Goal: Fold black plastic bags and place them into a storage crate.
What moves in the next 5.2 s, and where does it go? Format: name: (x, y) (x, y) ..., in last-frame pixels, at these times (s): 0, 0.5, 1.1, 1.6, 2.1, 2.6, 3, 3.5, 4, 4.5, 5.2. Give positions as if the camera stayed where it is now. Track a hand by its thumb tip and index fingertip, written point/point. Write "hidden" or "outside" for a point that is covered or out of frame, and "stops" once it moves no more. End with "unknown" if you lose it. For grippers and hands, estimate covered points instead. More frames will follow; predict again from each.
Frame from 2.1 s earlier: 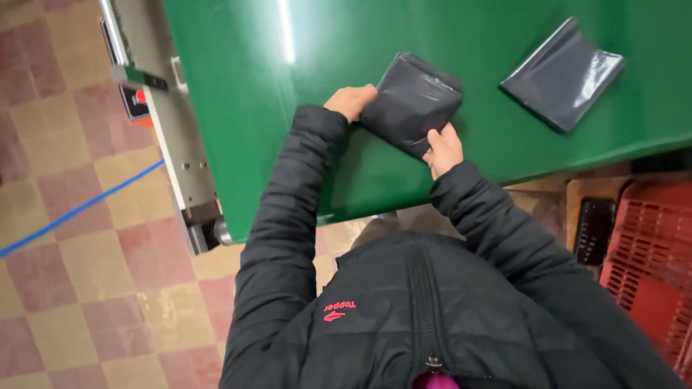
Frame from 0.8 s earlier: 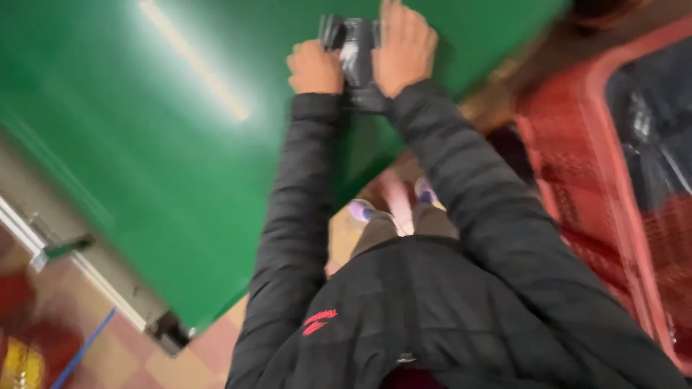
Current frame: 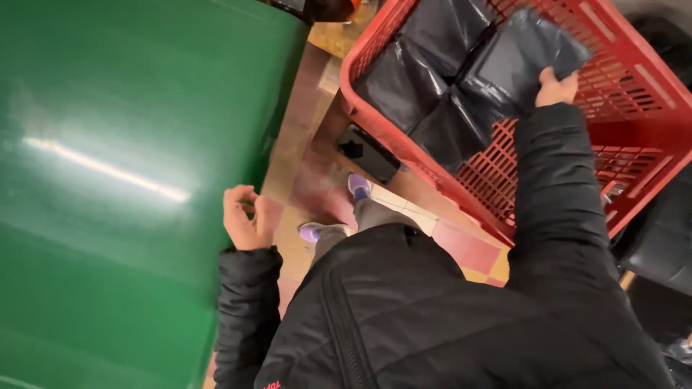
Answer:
black plastic bag: (524, 63) (483, 58) hidden hidden hidden hidden hidden hidden hidden hidden hidden
black plastic bag: (524, 67) (486, 60) hidden hidden hidden hidden hidden hidden hidden hidden hidden
black plastic bag: hidden hidden outside outside (168, 84) (112, 140) (170, 134) (173, 141) (134, 163) (110, 157) (180, 106)
left hand: (264, 197)/(253, 189) (256, 214)/(250, 230) (209, 256)/(211, 268) (243, 226)/(237, 211) (272, 171)/(225, 146) (217, 230)/(214, 221) (85, 174)/(92, 174) (90, 165)/(96, 171) (109, 190)/(142, 141) (187, 206)/(155, 210) (177, 109)/(204, 118)
right hand: (547, 62)/(565, 47) (506, 62)/(544, 46) (206, 168)/(202, 164) (291, 66)/(297, 45) (292, 31)/outside (283, 35)/(277, 22) (163, 36)/(160, 39) (143, 76)/(113, 49) (119, 106)/(110, 105) (219, 116)/(209, 119) (269, 107)/(259, 100)

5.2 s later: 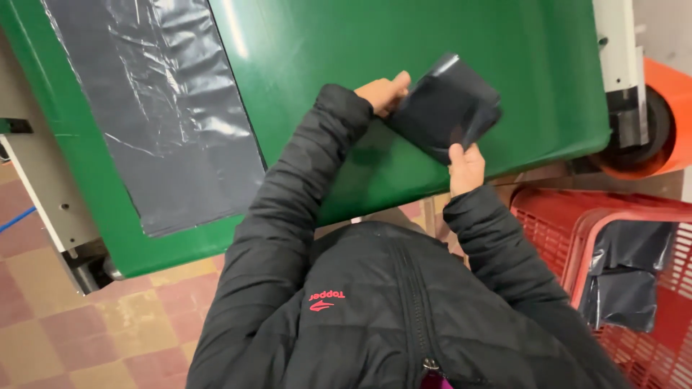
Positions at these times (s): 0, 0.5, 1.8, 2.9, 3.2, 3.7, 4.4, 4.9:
black plastic bag: (446, 108) (437, 121) (397, 148) (397, 148) (397, 148) (397, 148) (397, 148) (413, 108)
black plastic bag: (162, 110) (162, 110) (214, 180) (192, 172) (194, 183) (248, 166) (277, 155) (404, 108)
left hand: (412, 89)/(409, 109) (365, 129)/(348, 119) (164, 171)/(162, 162) (144, 159)/(191, 144) (170, 209)/(135, 186) (244, 196)/(248, 193) (256, 133)/(241, 119) (378, 75)/(366, 67)
right hand: (453, 149)/(449, 137) (455, 145)/(474, 129) (310, 127)/(312, 118) (243, 161)/(231, 161) (277, 180)/(265, 179) (260, 215)/(247, 205) (297, 167)/(293, 159) (417, 104)/(451, 91)

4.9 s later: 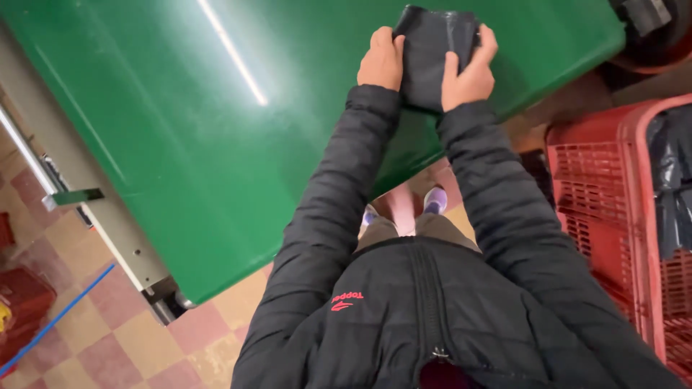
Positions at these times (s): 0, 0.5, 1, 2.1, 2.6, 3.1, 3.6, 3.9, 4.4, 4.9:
black plastic bag: (446, 56) (454, 70) outside hidden hidden hidden hidden hidden hidden hidden
black plastic bag: (436, 58) (450, 67) outside (622, 127) (655, 119) outside outside hidden hidden hidden
black plastic bag: hidden hidden hidden hidden outside outside outside (400, 25) stops
left hand: (402, 38)/(389, 35) (419, 55)/(412, 35) (494, 131)/(476, 128) (449, 151)/(437, 158) (428, 154)/(416, 170) (451, 139)/(447, 101) (452, 117)/(444, 112) (390, 157)/(386, 148) (317, 12)/(312, 14) (399, 23)/outside
right hand: (449, 53)/(484, 26) (441, 66)/(476, 6) outside (564, 146)/(569, 121) (684, 68)/(676, 67) (550, 16)/outside outside (575, 31)/(564, 43) outside outside

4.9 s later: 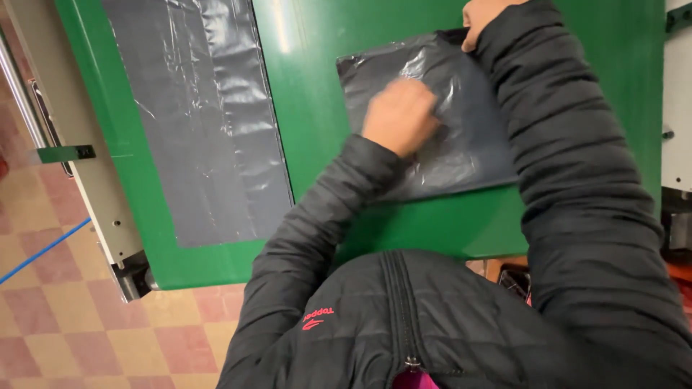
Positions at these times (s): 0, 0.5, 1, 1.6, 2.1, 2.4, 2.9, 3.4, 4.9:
black plastic bag: (432, 119) (446, 148) (463, 147) (478, 148) (460, 159) (435, 209) stops
black plastic bag: (203, 119) (203, 119) (203, 119) (203, 119) (203, 119) (220, 193) (236, 188) (263, 168) (254, 173)
left hand: (433, 121)/(430, 99) (326, 143)/(380, 134) (413, 200)/(406, 184) (445, 144)/(435, 149) (388, 172)/(366, 153) (284, 275)/(247, 249) (264, 266)/(255, 261) (165, 188)/(166, 185) (196, 221)/(163, 202)
right hand: (466, 50)/(474, 28) (495, 159)/(497, 159) (497, 166)/(495, 159) (476, 184)/(471, 186) (475, 185)/(486, 177) (315, 235)/(306, 211) (285, 245)/(271, 244) (305, 162)/(313, 157) (284, 192)/(277, 195)

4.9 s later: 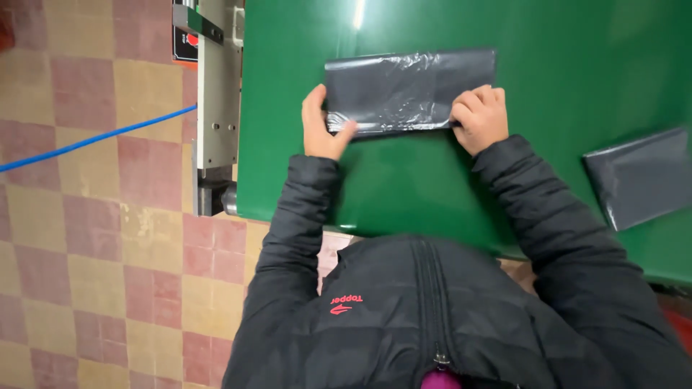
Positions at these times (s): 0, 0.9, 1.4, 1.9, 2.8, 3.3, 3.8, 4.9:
black plastic bag: (640, 178) (640, 178) (640, 178) outside outside outside outside hidden
black plastic bag: (409, 93) (453, 116) (454, 111) (632, 139) (644, 163) outside outside hidden
left hand: (355, 120)/(323, 89) (415, 88)/(424, 115) (456, 93)/(440, 86) (670, 103)/(657, 86) (680, 161)/outside outside (623, 197)/(595, 198) (570, 219)/(597, 201)
right hand: (455, 119)/(456, 118) (449, 163)/(447, 149) (466, 142)/(467, 140) (679, 156)/outside outside outside outside (685, 171)/outside

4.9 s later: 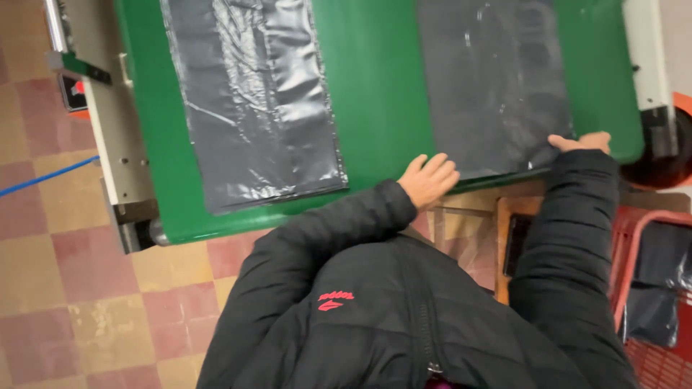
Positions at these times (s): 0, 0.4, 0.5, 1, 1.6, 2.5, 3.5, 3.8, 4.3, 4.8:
black plastic bag: (495, 86) (483, 88) (474, 86) (433, 99) (453, 84) (465, 92) (470, 113) (433, 126) stops
black plastic bag: (257, 99) (257, 99) (257, 99) (257, 99) (257, 99) (257, 99) (257, 99) (216, 136) (218, 136) (271, 127)
left hand: (442, 192)/(455, 171) (450, 199)/(450, 177) (444, 194)/(442, 182) (374, 131)/(372, 131) (386, 29)/(376, 20) (398, 132)/(371, 95) (434, 101)/(422, 93) (310, 194)/(284, 157) (276, 187)/(270, 182) (216, 123)/(215, 122)
right hand: (555, 138)/(598, 138) (553, 147)/(563, 152) (557, 146)/(566, 136) (619, 122)/(543, 137) (497, 21)/outside (495, 133)/(492, 127) (498, 144)/(501, 141) (352, 158)/(349, 136) (296, 168)/(279, 156) (360, 118)/(364, 107)

